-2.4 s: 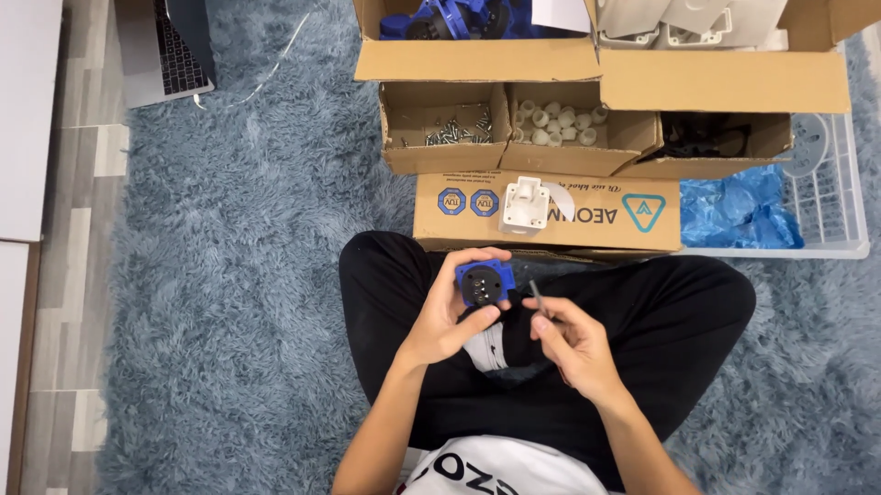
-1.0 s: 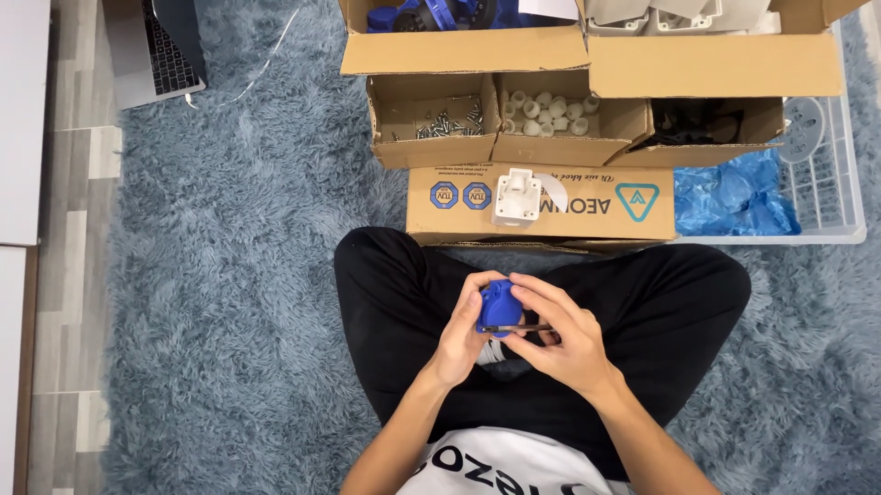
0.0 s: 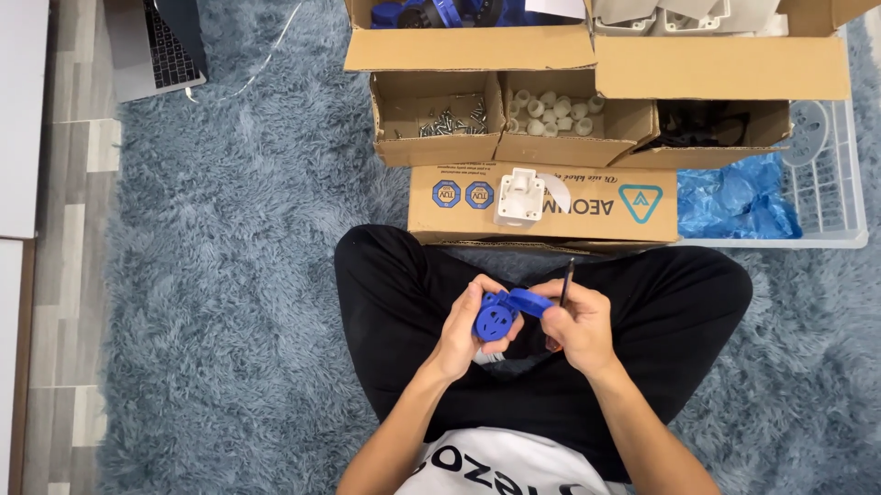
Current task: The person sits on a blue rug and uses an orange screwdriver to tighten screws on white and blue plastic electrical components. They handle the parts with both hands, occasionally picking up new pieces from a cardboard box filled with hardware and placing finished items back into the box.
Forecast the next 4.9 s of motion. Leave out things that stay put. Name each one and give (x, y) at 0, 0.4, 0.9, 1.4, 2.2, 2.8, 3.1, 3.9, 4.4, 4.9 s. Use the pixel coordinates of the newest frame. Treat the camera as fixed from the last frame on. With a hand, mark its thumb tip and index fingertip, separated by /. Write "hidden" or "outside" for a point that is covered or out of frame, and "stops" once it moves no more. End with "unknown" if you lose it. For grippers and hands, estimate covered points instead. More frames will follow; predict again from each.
blue socket with hinged lid: (498, 316) (496, 318) (496, 320) (495, 318) (493, 299) (502, 300) (504, 298) (497, 294) (501, 298) (472, 285)
orange-handled screwdriver: (562, 305) (557, 303) (561, 306) (556, 320) (565, 315) (573, 312) (574, 315) (570, 314) (578, 323) (596, 277)
left hand: (474, 281)/(509, 300) (473, 284)/(505, 310) (474, 286)/(507, 310) (473, 289)/(507, 303) (503, 321)/(500, 278) (506, 327)/(496, 264) (517, 321)/(507, 272) (504, 316)/(491, 269) (497, 307)/(499, 272) (490, 316)/(477, 260)
right hand: (538, 306)/(530, 297) (559, 278)/(534, 305) (556, 303)/(531, 307) (507, 346)/(520, 299) (519, 329)/(530, 284) (527, 304)/(522, 284) (535, 308)/(526, 266) (532, 309)/(521, 279) (523, 309)/(521, 291) (563, 270)/(579, 247)

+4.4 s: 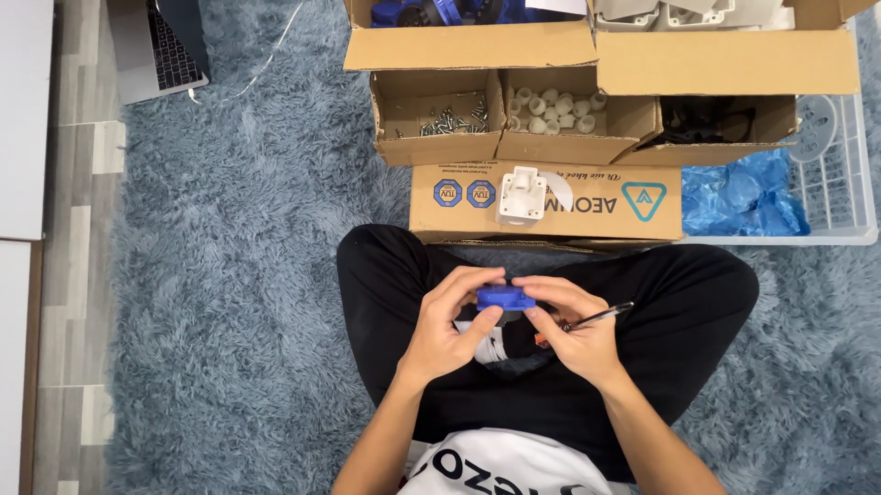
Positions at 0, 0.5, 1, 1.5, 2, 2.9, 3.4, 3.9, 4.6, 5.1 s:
blue socket with hinged lid: (504, 298) (474, 285) (403, 193) outside outside stops
orange-handled screwdriver: (581, 323) (598, 276) (638, 201) (636, 195) (636, 199) (631, 191) stops
white plastic junction box: (523, 197) (523, 197) (523, 197) (523, 197) (523, 197) (543, 206) (549, 241) (556, 252) (529, 261) (532, 273)
left hand: (500, 308)/(501, 272) (493, 317)/(479, 260) (387, 177)/(387, 156) outside (532, 132)/(535, 98) (558, 235)/(533, 173) (558, 266)/(568, 221) (541, 286)/(544, 217) (547, 293)/(503, 233) (554, 294)/(533, 270)
right hand: (525, 310)/(523, 291) (566, 270)/(582, 247) (613, 193)/(631, 192) (629, 208)/(612, 191) (628, 199)/(620, 194) (601, 219)/(604, 203) (556, 283)/(582, 211) (536, 277)/(584, 233) (564, 301)/(551, 260) (554, 287)/(537, 262)

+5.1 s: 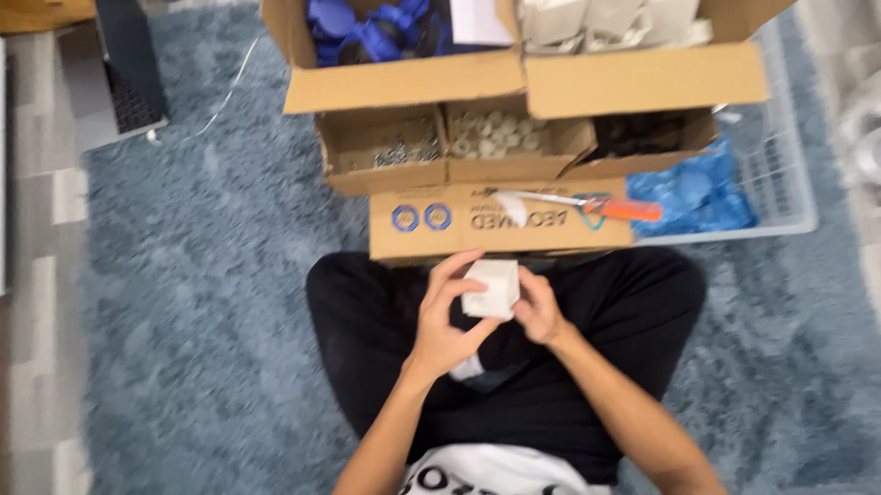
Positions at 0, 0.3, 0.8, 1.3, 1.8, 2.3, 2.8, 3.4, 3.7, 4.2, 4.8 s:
white plastic junction box: (490, 289) (499, 274) (476, 296) (692, 66) (713, 0) (727, 8) stops
white box with blue socket attached: hidden hidden hidden hidden hidden hidden hidden (692, 130) (716, 201) (519, 248) (495, 227)
white plastic cable gland: hidden hidden hidden hidden hidden hidden hidden hidden hidden (510, 252) (486, 224)
left hand: (506, 311)/(482, 290) (491, 313)/(480, 272) (477, 318)/(476, 287) (491, 335)/(499, 319) (498, 336)/(503, 317) (503, 326)/(506, 313) (502, 316)/(504, 311) (510, 312)/(512, 310) (525, 308)/(529, 306) (528, 268)/(511, 234) (490, 227)/(503, 208)
right hand: (512, 301)/(497, 276) (502, 305)/(527, 272) (505, 334)/(499, 284) (695, 95)/(741, 49) outside outside (680, 123)/(697, 112) (675, 131)/(701, 120) (699, 218)/(755, 201) (495, 283)/(539, 246) (487, 243)/(503, 203)

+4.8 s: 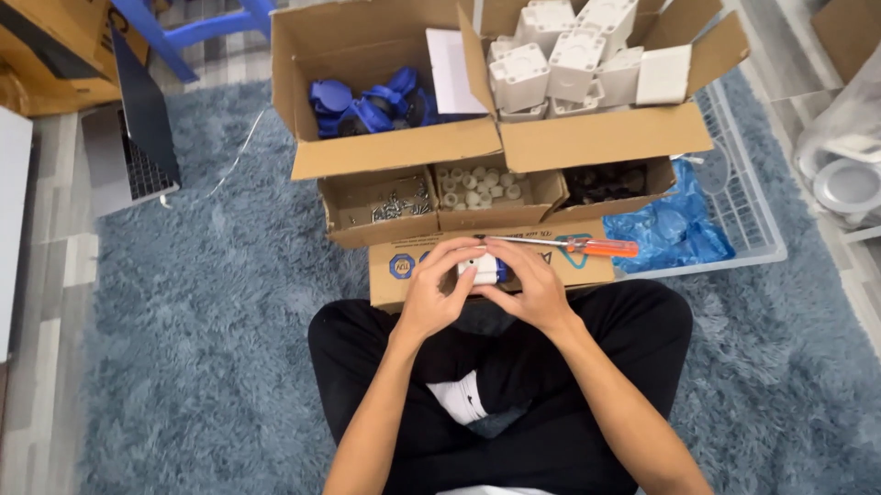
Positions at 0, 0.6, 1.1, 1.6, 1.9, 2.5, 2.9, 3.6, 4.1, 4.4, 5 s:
orange-handled screwdriver: (564, 243) (564, 243) (564, 243) (564, 243) (564, 243) (564, 243) (564, 243) (563, 245) (586, 258) (583, 292) (575, 293)
white box with blue socket attached: (480, 268) (480, 267) (480, 268) (480, 267) (479, 266) (480, 265) (480, 266) (479, 270) (457, 267) stops
white plastic cable gland: (472, 265) (472, 263) (470, 262) (471, 258) (462, 254) (446, 215) (468, 200) hidden hidden hidden hidden
left hand: (476, 268)/(487, 251) (491, 279)/(469, 251) (491, 265)/(480, 247) (484, 266)/(480, 248) (481, 262)/(471, 248) (444, 212)/(454, 204) (475, 207)/(474, 211) (503, 290)/(496, 249) (477, 282)/(474, 251) stops
right hand: (475, 283)/(487, 246) (477, 282)/(488, 246) (473, 283)/(486, 246) (472, 282)/(487, 244) (471, 284)/(486, 244) (471, 282)/(486, 243) (470, 283)/(486, 244) (591, 260)/(611, 230) (630, 271)/(639, 259) (637, 300)/(634, 289) (626, 296)/(619, 288)

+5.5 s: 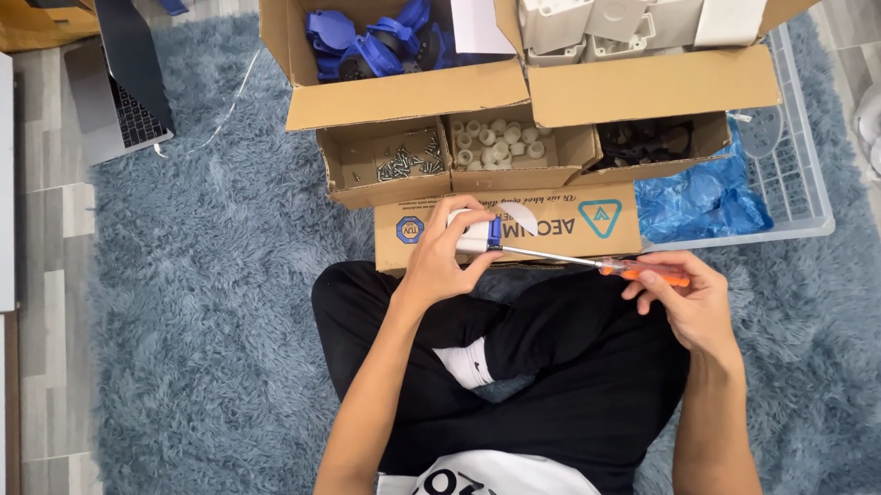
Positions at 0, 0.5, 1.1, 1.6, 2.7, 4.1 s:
right hand: (644, 274)/(640, 261) (659, 264)/(637, 247) (634, 281)/(639, 256) (637, 279)/(645, 261) (641, 255)/(638, 248) (643, 264)/(654, 240)

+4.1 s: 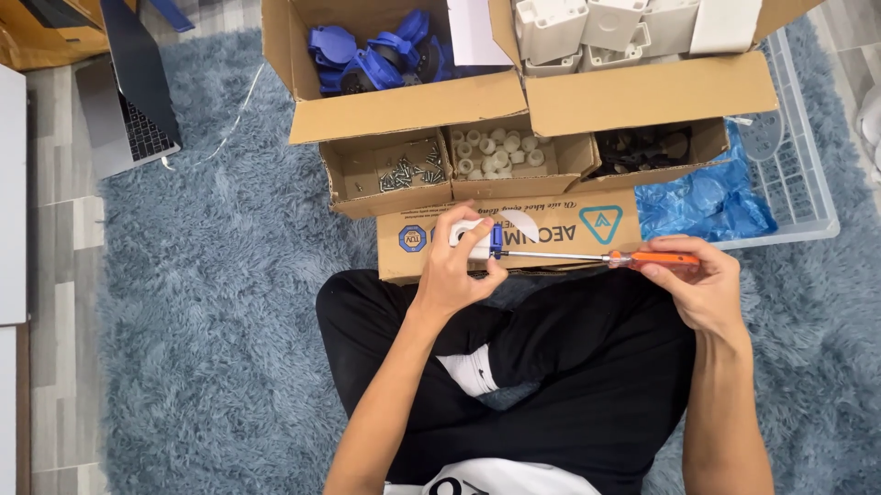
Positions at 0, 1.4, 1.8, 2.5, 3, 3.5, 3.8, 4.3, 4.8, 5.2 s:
orange-handled screwdriver: (602, 257) (610, 255) (609, 258) (617, 255) (630, 248) (627, 253) (622, 259) (603, 263) stops
small metal screw: (504, 253) (504, 253) (504, 254) (505, 245) (413, 171) hidden hidden hidden hidden hidden
left hand: (488, 254)/(490, 224) (490, 255)/(489, 225) (492, 257)/(490, 227) (497, 247)/(503, 241) (413, 168)/(398, 182) (500, 260)/(488, 222) (490, 262)/(488, 238) (504, 272)/(492, 236) stops
right hand: (646, 269)/(656, 246) (658, 263)/(662, 247) (650, 265)/(648, 251) (659, 277)/(667, 261) (678, 276)/(681, 256) (702, 262)/(696, 251) (693, 269)/(687, 260) (670, 267)/(662, 258) (668, 263)/(659, 256) (667, 261)/(656, 254)

